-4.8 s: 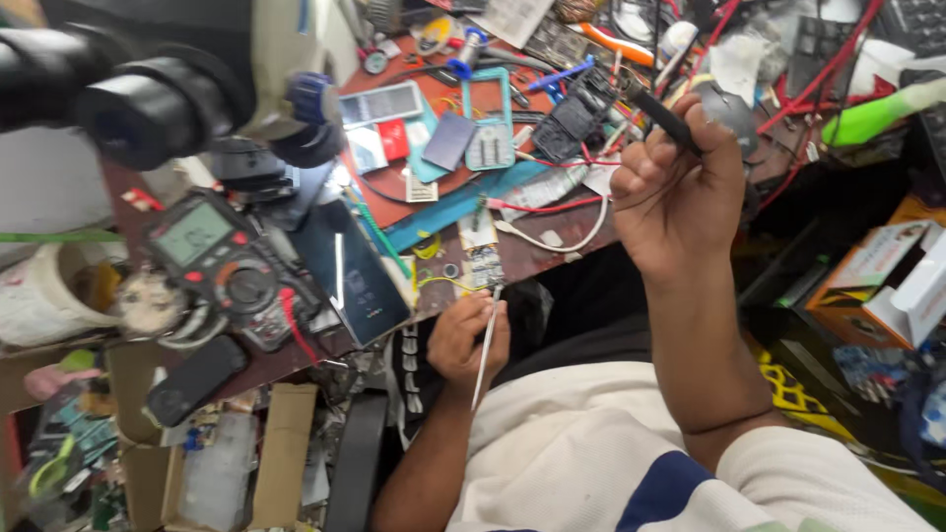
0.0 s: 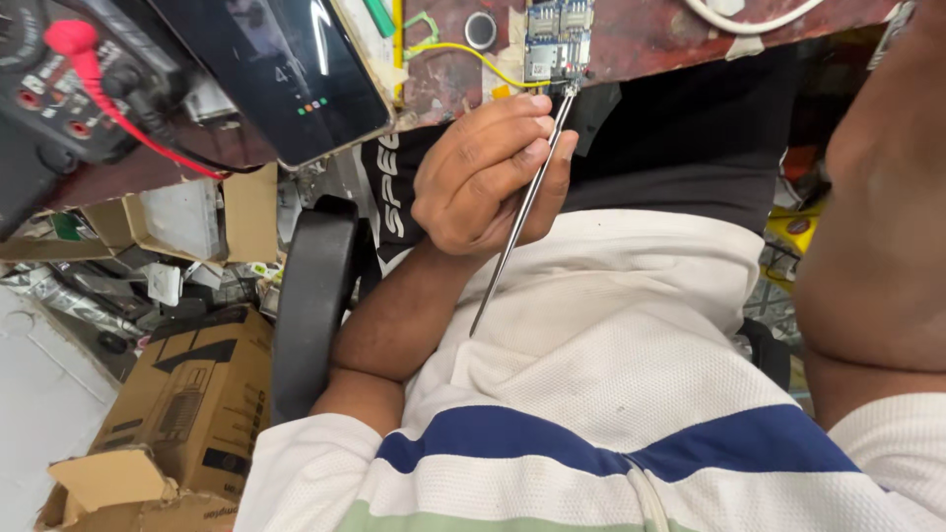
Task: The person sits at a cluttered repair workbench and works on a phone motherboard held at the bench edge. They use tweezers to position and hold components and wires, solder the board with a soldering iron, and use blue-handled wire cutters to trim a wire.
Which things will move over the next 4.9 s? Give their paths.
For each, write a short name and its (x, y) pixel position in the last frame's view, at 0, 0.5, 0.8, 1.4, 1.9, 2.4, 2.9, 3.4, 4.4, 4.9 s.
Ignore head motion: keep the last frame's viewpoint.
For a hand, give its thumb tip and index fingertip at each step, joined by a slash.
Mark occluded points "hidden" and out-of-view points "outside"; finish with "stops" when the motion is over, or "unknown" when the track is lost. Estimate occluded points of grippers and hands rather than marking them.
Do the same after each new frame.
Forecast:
metal tweezers: (523, 214) (543, 216) (546, 223) (550, 225) (555, 221) stops
soldering iron: hidden (803, 94) (776, 126) (738, 146) (708, 153) (701, 144) (700, 140) (707, 145) (698, 141) (694, 140)
left hand: (571, 136)/(543, 145) (581, 146)/(554, 152) (581, 157)/(556, 154) (588, 158)/(559, 157) (592, 152)/(561, 153) (579, 153)/(562, 148) (590, 144)/(565, 146) (587, 154)/(565, 151) (593, 147)/(566, 151) (593, 146)/(567, 151)
right hand: (928, 45)/outside (813, 159)/(822, 106) (806, 189)/(785, 150) (781, 187)/(755, 132) (729, 191)/(720, 137) (733, 190)/(713, 133) (737, 184)/(723, 143) (754, 189)/(724, 140) (738, 183)/(716, 154) (732, 194)/(714, 155)

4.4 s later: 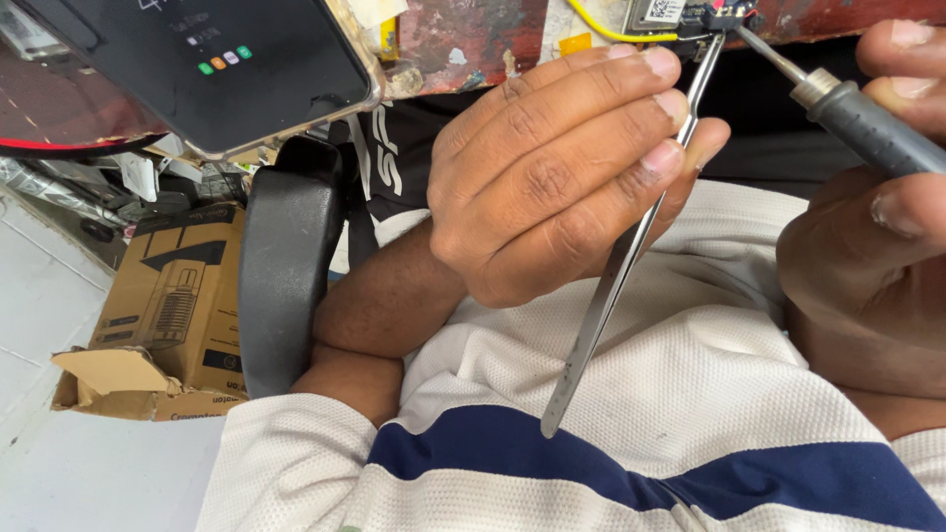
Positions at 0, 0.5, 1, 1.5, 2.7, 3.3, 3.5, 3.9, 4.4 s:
metal tweezers: (633, 236) (632, 238) (629, 240) (620, 245) (590, 207) (524, 206) (510, 207) (475, 214) (464, 230)
soldering iron: (866, 127) (865, 129) (900, 122) (934, 116) hidden hidden hidden hidden outside
left hand: (701, 124)/(668, 145) (701, 122)/(670, 145) (696, 121)/(664, 143) (694, 123)/(658, 151) (644, 176)/(599, 203) (582, 146)/(550, 167) (575, 143)/(543, 156) (554, 132)/(513, 126) (591, 140)/(573, 80)
right hand: (917, 214)/(884, 149) (906, 234)/(887, 157) unknown

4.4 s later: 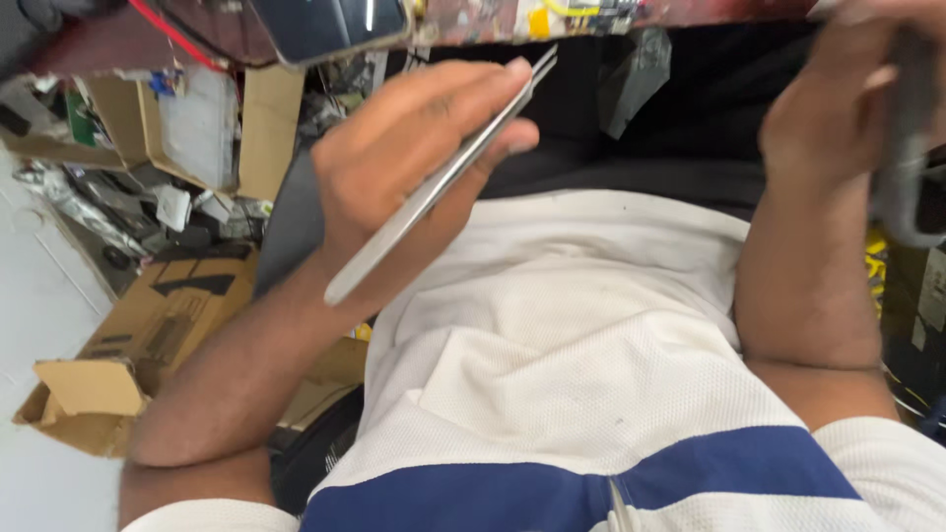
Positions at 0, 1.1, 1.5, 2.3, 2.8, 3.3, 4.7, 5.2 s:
metal tweezers: (440, 180) (501, 161) (497, 170) (538, 194) (547, 190) (550, 196) (545, 199) (547, 203)
soldering iron: (908, 126) (747, 89) (734, 85) (744, 83) (750, 83) (853, 131) (778, 143) (749, 95)
yellow wire: (568, 10) (605, 19) (607, 26) (537, 1) (545, 7) (540, 8) outside outside
left hand: (540, 122)/(521, 63) (591, 119)/(601, 51) (603, 120)/(601, 63) (622, 140)/(632, 82) (625, 134)/(636, 70) (628, 139)/(637, 71) (617, 132)/(616, 66) (622, 127)/(622, 67)
right hand: (817, 17)/(821, 20) (659, 106)/(707, 102) (658, 117)/(708, 116) (658, 121)/(709, 117) (663, 114)/(720, 112) (718, 147)/(803, 142) (675, 141)/(733, 149) (636, 96)/(725, 122)

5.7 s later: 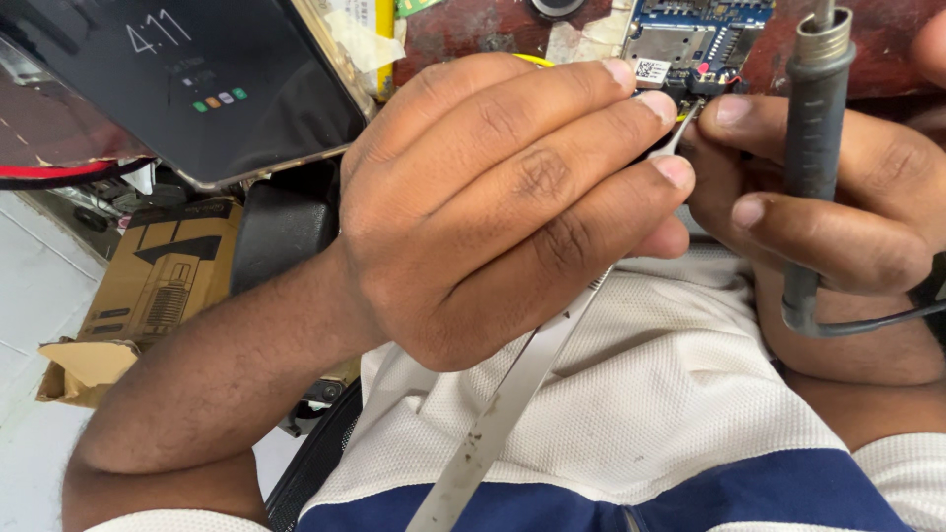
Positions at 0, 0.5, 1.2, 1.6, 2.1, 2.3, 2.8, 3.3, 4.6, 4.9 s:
metal tweezers: (550, 334) (556, 336) (549, 332) (544, 337) (546, 331) (547, 322) (551, 316) (554, 327) (575, 348) (572, 348)
soldering iron: (814, 136) (824, 133) (836, 132) (827, 195) (818, 247) (775, 258) (782, 261) (786, 264) (874, 260) (878, 265)
yellow wire: (538, 61) (542, 63) (538, 60) (542, 62) (546, 53) (550, 39) (545, 29) (545, 43) (541, 40) (540, 36)
left hand: (643, 223)/(651, 161) (645, 222)/(652, 159) (633, 217)/(646, 152) (627, 211)/(642, 161) (628, 211)/(629, 169) (626, 210)/(632, 170) (620, 209)/(635, 165) (622, 214)/(637, 169) (620, 229)/(652, 178) (621, 222)/(653, 171)
right hand: (701, 142)/(788, 189) (711, 167)/(783, 216) (710, 144)/(771, 195) (738, 189)/(800, 212) (770, 234)/(811, 226) (799, 274)/(819, 259) (780, 259)/(762, 222) (797, 237)/(783, 210) (896, 277)/(874, 282) (893, 297)/(906, 228)

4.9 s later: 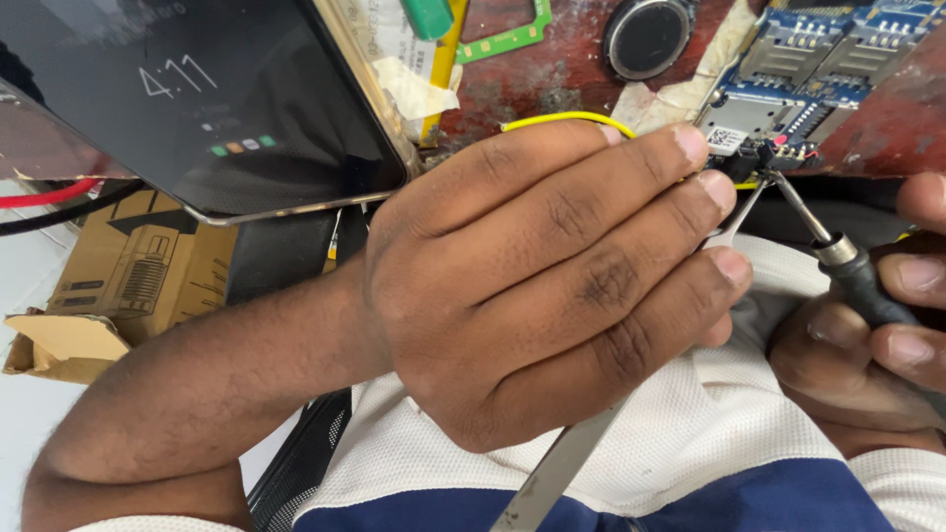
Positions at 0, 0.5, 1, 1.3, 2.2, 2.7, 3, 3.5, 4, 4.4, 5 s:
metal tweezers: (600, 418) (595, 413) (578, 418) (543, 352) (480, 212) (512, 84) (491, 138) (432, 75) (509, 6) (550, 134) (597, 151)
soldering iron: (865, 288) (890, 293) (942, 270) outside hidden hidden hidden hidden hidden hidden hidden
yellow wire: (612, 121) (611, 120) (617, 124) (567, 81) stops
left hand: (658, 290)/(697, 242) (657, 290)/(701, 236) (645, 289)/(693, 245) (649, 266)/(684, 254) (556, 125)/(622, 76) (564, 7)/outside (604, 7)/outside (574, 8)/outside (592, 103)/(584, 2) (602, 195)/(595, 143) (625, 198)/(610, 179)
right hand: (875, 320)/(895, 254) (810, 228)/(844, 193) (880, 262)/(882, 228) outside unknown

